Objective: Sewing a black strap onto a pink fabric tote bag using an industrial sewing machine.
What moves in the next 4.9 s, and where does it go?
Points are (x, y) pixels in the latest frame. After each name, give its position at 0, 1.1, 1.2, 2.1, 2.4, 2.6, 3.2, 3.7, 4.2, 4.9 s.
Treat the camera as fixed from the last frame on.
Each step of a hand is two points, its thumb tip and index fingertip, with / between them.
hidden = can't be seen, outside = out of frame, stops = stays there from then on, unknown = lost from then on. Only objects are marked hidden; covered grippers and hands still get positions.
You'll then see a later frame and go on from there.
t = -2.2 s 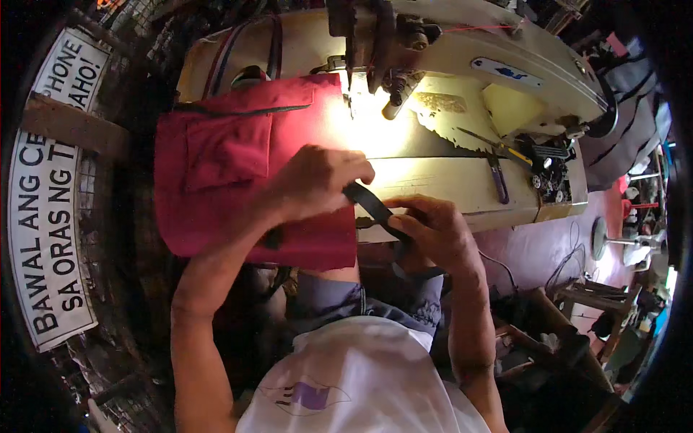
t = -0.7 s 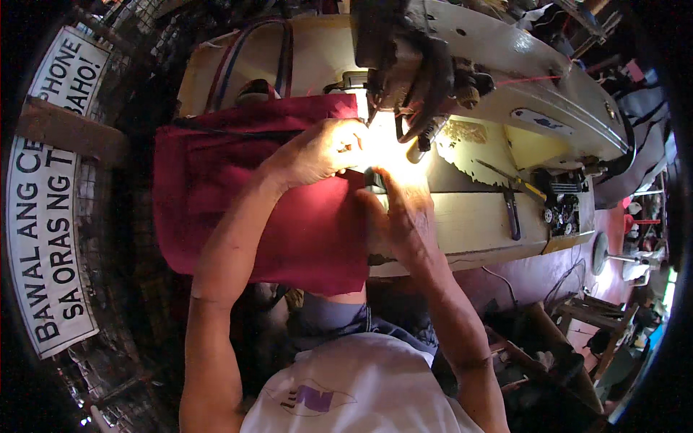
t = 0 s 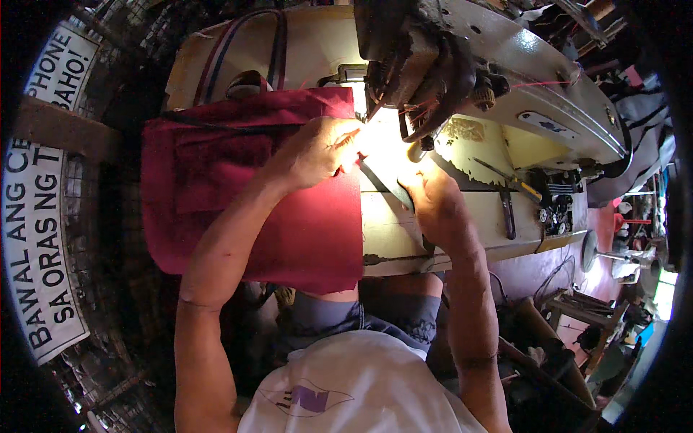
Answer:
black strap: (392, 184) (389, 182) (389, 182) (393, 179) (388, 177) (392, 183) (405, 186) (408, 184) (402, 186) (397, 187)
left hand: (361, 141)/(360, 152) (367, 154)/(373, 154) (368, 150)/(372, 153) (360, 143)/(364, 149) (369, 142)/(365, 149) (372, 149)/(369, 153) (394, 170)/(399, 147) (381, 168)/(388, 159) (374, 178)/(374, 172) (346, 175)/(371, 167)
right hand: (409, 180)/(406, 181) (407, 196)/(419, 189) (404, 196)/(417, 188) (416, 178)/(414, 176) (403, 184)/(412, 171) (407, 191)/(417, 173) (425, 188)/(427, 189) (424, 196)/(422, 182) (425, 214)/(415, 191) (417, 213)/(405, 189)

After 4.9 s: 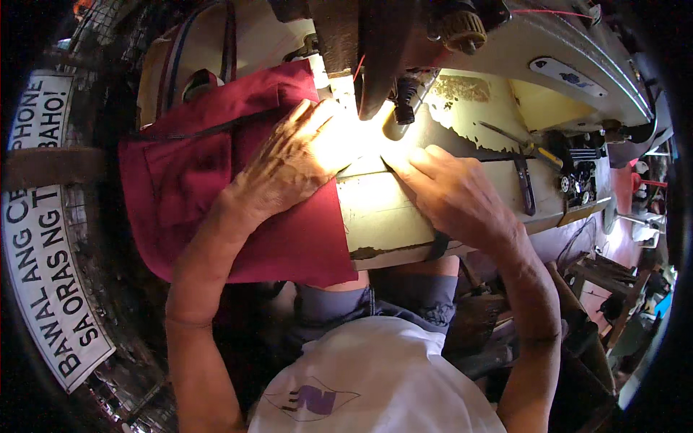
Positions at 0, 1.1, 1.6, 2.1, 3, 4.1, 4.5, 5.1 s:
pink fabric tote bag: (238, 179) (237, 182) (237, 181) (239, 184) (259, 212) (266, 227) stops
black strap: (390, 166) (401, 176) (397, 173) (404, 186) (386, 163) (368, 169) (364, 161) (362, 169)
left hand: (330, 159)/(357, 145) (368, 181)/(379, 147) (370, 182)/(384, 144) (378, 199)/(374, 157) (320, 148)/(319, 122) (338, 170)/(342, 152) (338, 170)/(371, 146) (338, 177)/(361, 155)
right hand: (417, 194)/(400, 167) (432, 219)/(422, 185) (429, 218)/(414, 177) (412, 207)/(404, 172) (389, 186)/(396, 166) (375, 200)/(373, 173) (381, 209)/(370, 178) (383, 214)/(367, 177)

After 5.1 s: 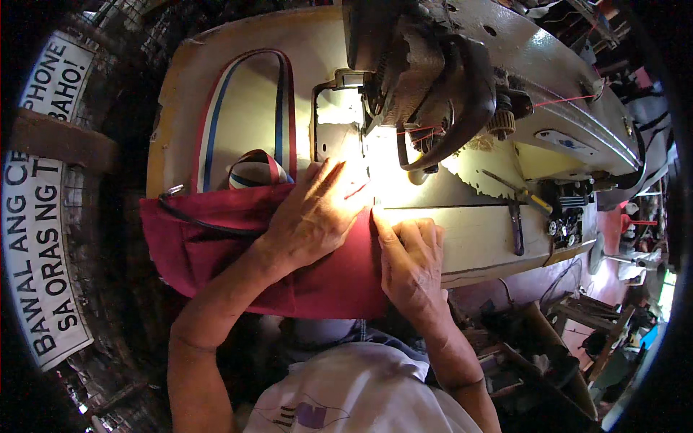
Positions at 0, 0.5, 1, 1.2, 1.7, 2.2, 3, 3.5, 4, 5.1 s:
black strap: (374, 204) (377, 220) (379, 221) (376, 222) (386, 231) (387, 231) (385, 229) (385, 231) (385, 231) (388, 236)
right hand: (388, 246)/(378, 211) (392, 233)/(384, 202) (388, 231)/(381, 201) (388, 236)/(375, 204) (408, 195)/(399, 181) (389, 177)/(382, 165) (387, 177)/(384, 167) (383, 175)/(381, 157) (384, 178)/(387, 158) (400, 208)/(388, 190)

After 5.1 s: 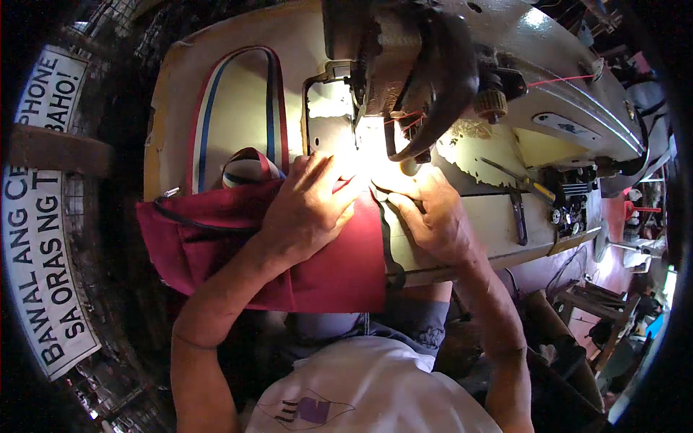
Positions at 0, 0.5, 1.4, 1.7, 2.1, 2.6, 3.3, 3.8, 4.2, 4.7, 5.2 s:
pink fabric tote bag: (266, 247) (263, 242) (259, 222) (261, 224) (259, 226) (260, 225) (260, 222) (260, 220) (260, 217) (258, 222) (256, 225)
black strap: (386, 229) (376, 214) (371, 204) (373, 204) (382, 212) stops
left hand: (351, 206)/(364, 178) (349, 192)/(359, 169) (343, 169)/(354, 148) (341, 174)/(356, 149) (347, 172)/(363, 151) (349, 171)/(364, 148) (343, 168)/(354, 154) (349, 171)/(356, 153) (347, 169)/(353, 154) (346, 168)/(355, 152) (345, 178)/(355, 161)
right hand: (397, 200)/(385, 182) (384, 200)/(376, 173) (369, 180)/(375, 153) (381, 177)/(370, 152) (384, 166)/(385, 156) (378, 167)/(379, 147) (393, 175)/(392, 149) (549, 203)/(573, 185) (556, 214)/(571, 191) (556, 211)/(558, 189) (556, 209)/(559, 188)

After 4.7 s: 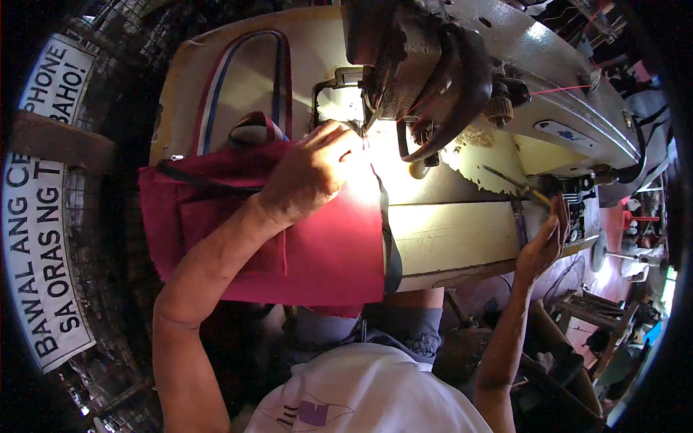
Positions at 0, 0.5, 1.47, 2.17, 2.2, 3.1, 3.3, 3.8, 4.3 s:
black strap: (386, 214) (386, 214) (379, 193) (368, 197) (367, 197) (367, 180) (366, 179) (391, 217) (380, 218)
left hand: (353, 172)/(362, 157) (351, 182)/(361, 166) (342, 167)/(355, 154) (351, 189)/(361, 169) (352, 190)/(363, 170) (351, 178)/(360, 160) (348, 172)/(358, 156) (354, 299)/(364, 264) (346, 299)/(366, 268)
right hand: (555, 218)/(557, 197) (555, 216)/(558, 196) (379, 212)/(386, 199) (378, 221)/(374, 206) (379, 223)/(374, 206) (377, 210)/(374, 183) (378, 203)/(376, 181) (406, 237)/(413, 216) (387, 244)/(384, 230)

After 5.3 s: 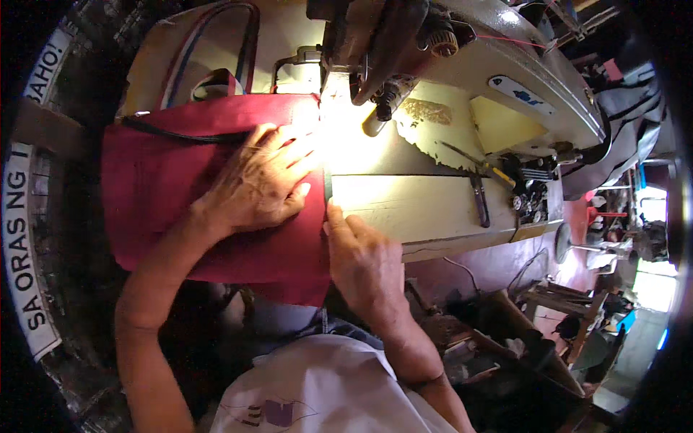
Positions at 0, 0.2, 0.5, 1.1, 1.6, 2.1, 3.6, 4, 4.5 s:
pink fabric tote bag: (219, 193) (220, 191) (219, 186) (217, 176) (217, 168) (222, 168) (220, 176) (218, 173) (219, 166)
black strap: (328, 186) (329, 186) (328, 182) (326, 174) (324, 167) (336, 178) (332, 191) (332, 193) (331, 179)
left hand: (298, 184)/(321, 150) (303, 184)/(316, 156) (304, 176)/(316, 151) (312, 198)/(321, 159) (311, 184)/(319, 161) (310, 182)/(322, 156) (308, 192)/(320, 165) (304, 193)/(331, 160) (306, 186)/(320, 157)
right hand: (327, 231)/(331, 207) (329, 232)/(332, 209) (331, 221)/(330, 199) (332, 221)/(330, 188) (334, 205)/(330, 169) (338, 204)/(343, 179) (334, 234)/(338, 212) (335, 238)/(338, 214) (333, 215)/(333, 195)

